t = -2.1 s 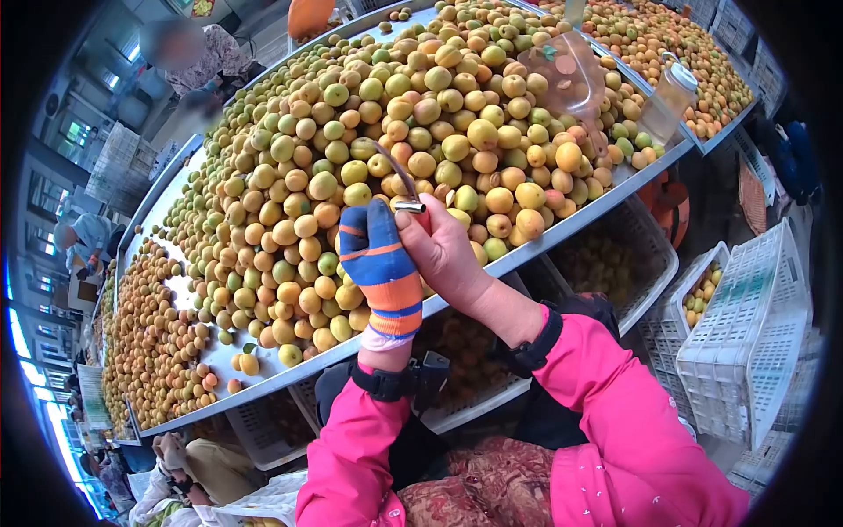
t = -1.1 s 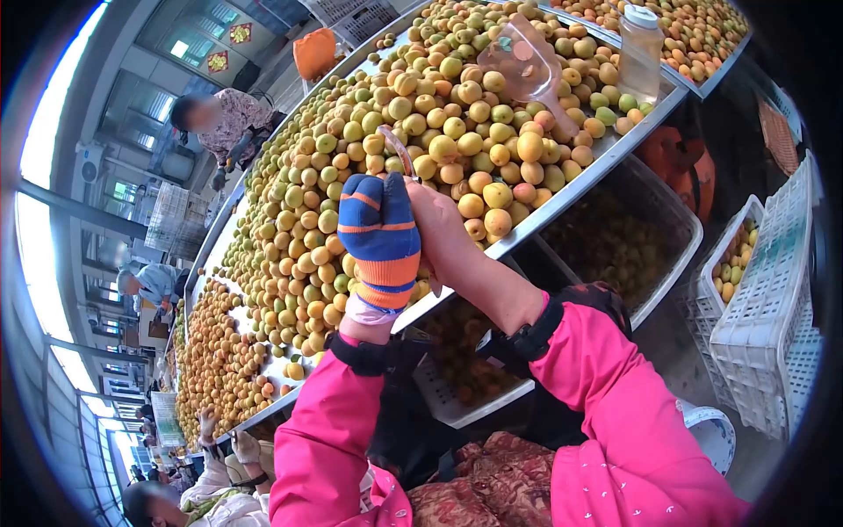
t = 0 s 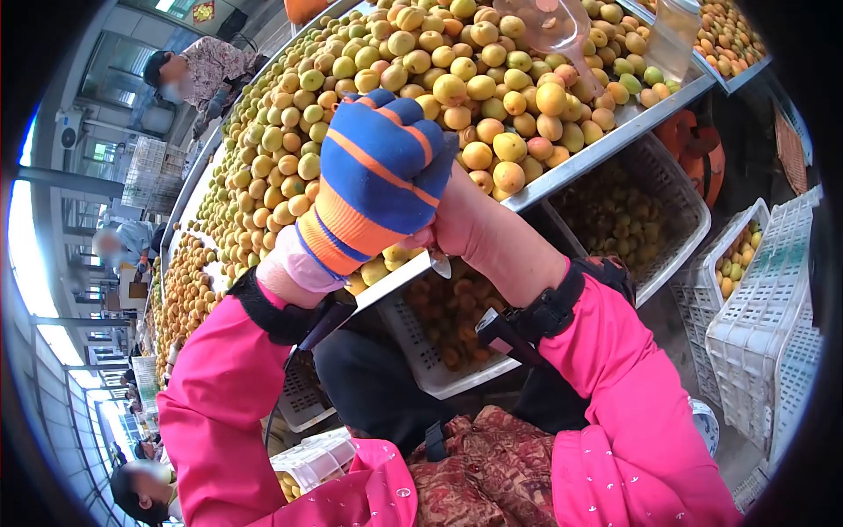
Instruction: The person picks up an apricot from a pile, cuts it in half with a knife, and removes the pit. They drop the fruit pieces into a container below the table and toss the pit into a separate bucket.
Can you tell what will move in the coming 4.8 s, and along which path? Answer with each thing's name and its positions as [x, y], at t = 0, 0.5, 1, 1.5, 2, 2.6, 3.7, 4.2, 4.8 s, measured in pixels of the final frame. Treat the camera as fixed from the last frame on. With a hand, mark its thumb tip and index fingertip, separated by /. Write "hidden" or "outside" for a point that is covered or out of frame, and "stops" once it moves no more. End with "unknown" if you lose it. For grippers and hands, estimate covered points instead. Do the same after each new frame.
curved knife with red handle: [429, 224] [407, 122] [433, 84] [425, 107] [449, 113] [436, 146] [424, 114] [396, 125] [407, 121]
hollow apricot half: hidden hidden [314, 177] [384, 219] [400, 257] [555, 201] hidden hidden hidden
apricot half with pit: hidden hidden [426, 119] [392, 157] [417, 140] [406, 178] [386, 220] [408, 218] [401, 225]
left hand: [436, 138]/[418, 150] [360, 120]/[375, 133] [271, 139]/[298, 144] [316, 178]/[373, 168] [357, 210]/[405, 208] [544, 191]/[562, 154] [362, 198]/[393, 194] [380, 197]/[400, 202] [386, 202]/[399, 212]
right hand: [393, 134]/[398, 176] [395, 122]/[398, 157] [447, 70]/[418, 128] [394, 137]/[391, 127] [422, 126]/[421, 127] [440, 172]/[438, 173] [406, 97]/[413, 139] [373, 119]/[385, 148] [390, 113]/[398, 146]

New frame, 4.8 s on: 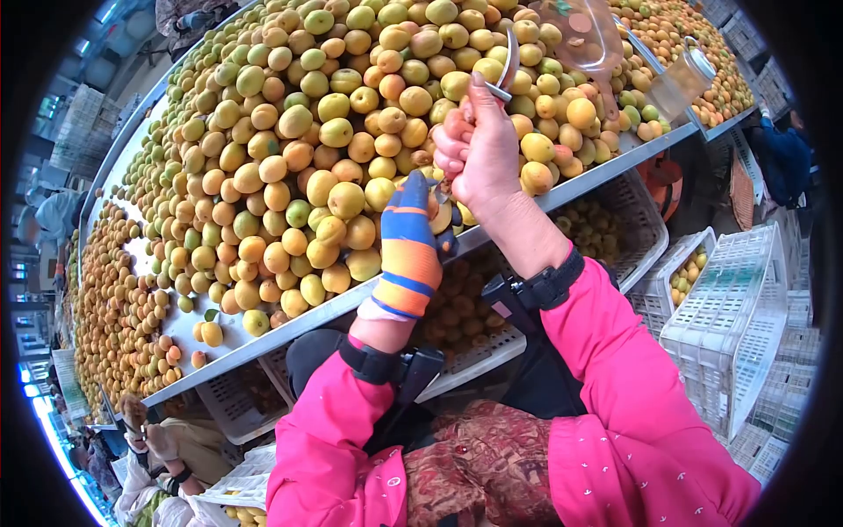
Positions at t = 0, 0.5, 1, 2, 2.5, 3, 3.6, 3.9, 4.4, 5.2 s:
curved knife with red handle: [498, 94] [473, 97] [556, 94] [458, 100] [453, 112] [428, 131] [411, 141] [448, 107] [412, 149] [353, 419]
apricot half with pit: [439, 211] [440, 217] [436, 194] [447, 216] [445, 226] [381, 170] [376, 166] [355, 170] [376, 165] [288, 407]
left hand: [424, 181]/[436, 195] [438, 187]/[453, 192] [412, 170]/[447, 178] [445, 191]/[447, 199] [485, 245]/[463, 200] [329, 169]/[376, 142] [358, 156]/[370, 138] [313, 155]/[354, 148] [373, 179]/[355, 176] outside
right hand: [480, 78]/[473, 118] [444, 88]/[455, 144] [547, 74]/[526, 111] [434, 91]/[442, 137] [428, 108]/[448, 158] [413, 126]/[421, 149] [398, 175]/[393, 157] [442, 115]/[440, 99] [391, 177]/[386, 156] [336, 414]/[336, 417]

